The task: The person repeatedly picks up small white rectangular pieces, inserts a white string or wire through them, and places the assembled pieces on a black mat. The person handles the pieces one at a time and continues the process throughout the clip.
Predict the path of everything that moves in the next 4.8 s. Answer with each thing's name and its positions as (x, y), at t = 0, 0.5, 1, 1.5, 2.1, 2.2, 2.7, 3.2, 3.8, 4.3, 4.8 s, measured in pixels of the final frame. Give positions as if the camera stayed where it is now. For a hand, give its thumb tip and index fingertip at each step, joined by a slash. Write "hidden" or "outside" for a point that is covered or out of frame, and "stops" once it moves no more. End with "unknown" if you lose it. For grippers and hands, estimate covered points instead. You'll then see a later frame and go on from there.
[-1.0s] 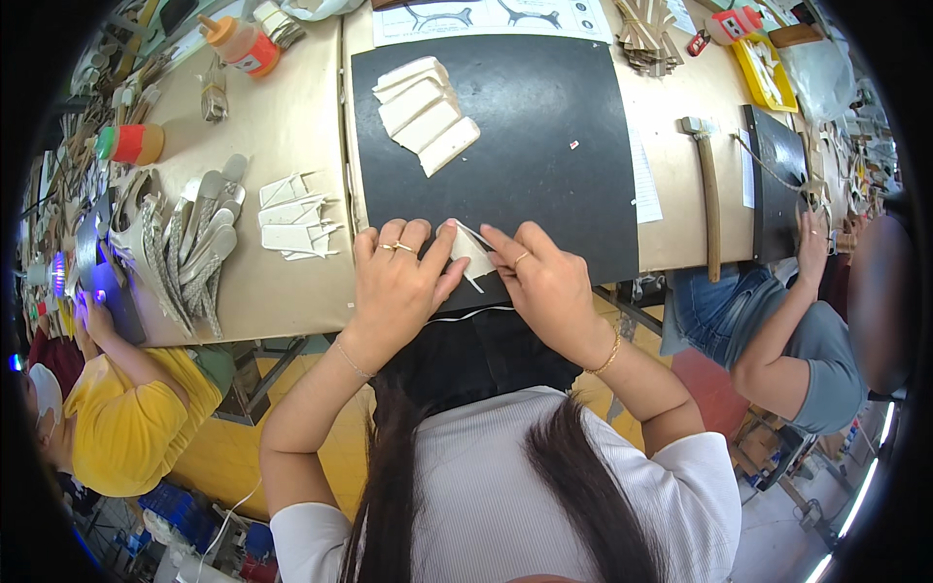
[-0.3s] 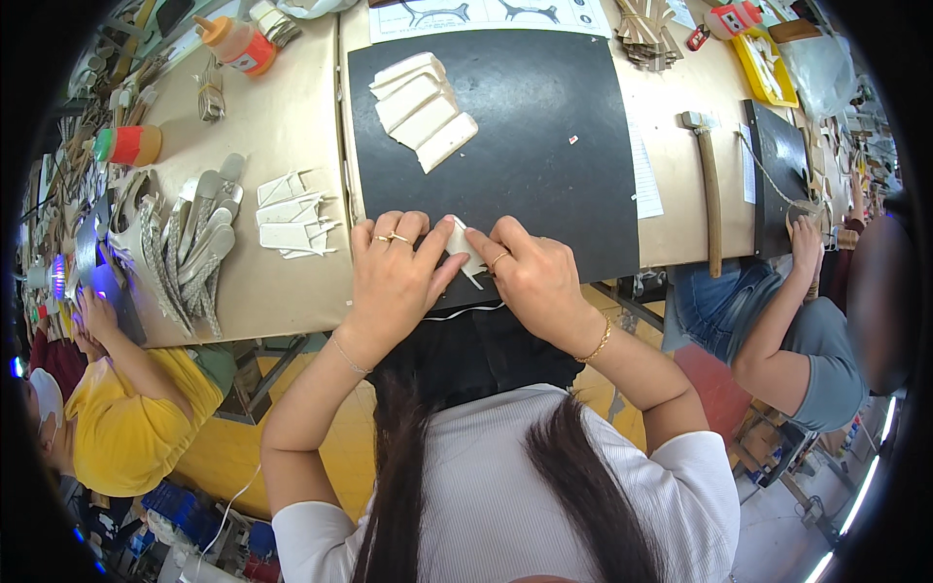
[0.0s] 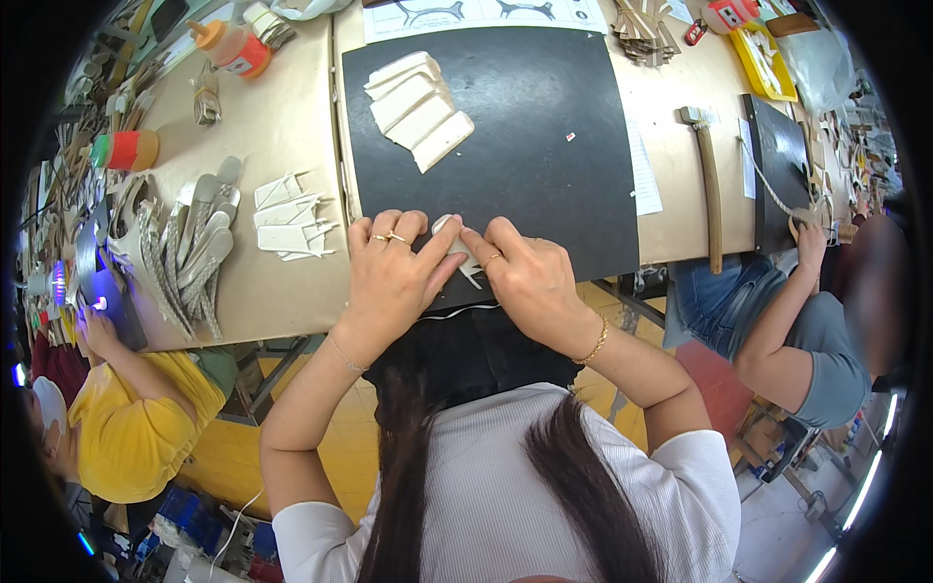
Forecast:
white rectangular piece: (456, 246) (451, 244) (449, 243) (456, 245) (434, 261) (431, 270) (426, 296) (297, 255) stops
long white string: (466, 308) (461, 311) (456, 324) (456, 317) (487, 302) (487, 303) (457, 311) (477, 296) (493, 207) (515, 273) (525, 270)
purple-handled thread snips: hidden hidden hidden hidden (533, 279) (532, 280) (507, 269) (591, 221) (561, 238) (586, 242) (600, 230)
left hand: (453, 259)/(448, 220) (445, 261)/(446, 218) (447, 259)/(441, 218) (448, 258)/(439, 212) (440, 266)/(420, 247) (434, 271)/(414, 251) (430, 297)/(406, 272) (340, 229)/(302, 205) (491, 226)/(485, 231) (421, 130)/(400, 112) (402, 117)/(384, 101)
right hand: (485, 261)/(477, 230) (479, 261)/(464, 228) (507, 277)/(487, 247) (512, 297)/(509, 260) (520, 293)/(512, 236) (511, 291)/(504, 237) (480, 273)/(466, 234) (535, 224)/(545, 171) (520, 212)/(508, 199) (571, 178)/(571, 190) (577, 190)/(572, 182)

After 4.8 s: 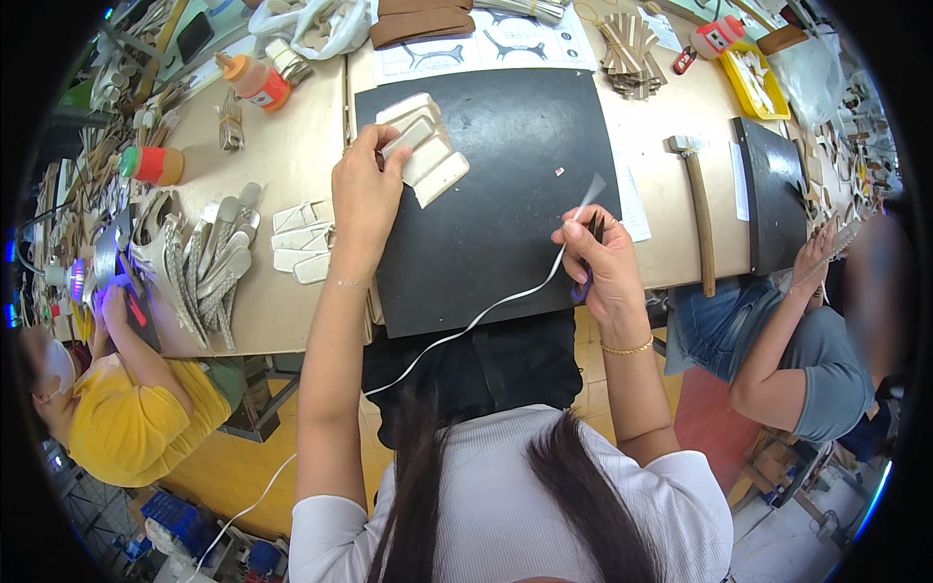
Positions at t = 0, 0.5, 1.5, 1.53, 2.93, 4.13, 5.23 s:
white rectangular piece: hidden hidden hidden hidden (420, 214) (459, 265) (464, 266)
long white string: (518, 296) (515, 294) (474, 291) (465, 281) (464, 279) (485, 302) (496, 314)
purple-handled thread snips: (588, 258) (588, 257) (513, 251) (503, 243) (543, 231) hidden hidden
small stack of white pieces: (410, 137) (420, 139) (416, 122) (416, 120) (431, 158) stops
left hand: (408, 155)/(392, 139) (418, 158)/(410, 152) (416, 134)/(393, 140) (414, 134)/(392, 141) (415, 209)/(402, 201) (466, 318)/(451, 278) (436, 299)/(469, 251)
right hand: (565, 220)/(561, 214) (558, 223)/(559, 222) (500, 178)/(496, 186) (487, 167)/(485, 176) (504, 180)/(509, 188) (454, 250)/(472, 252) (495, 253)/(505, 249)

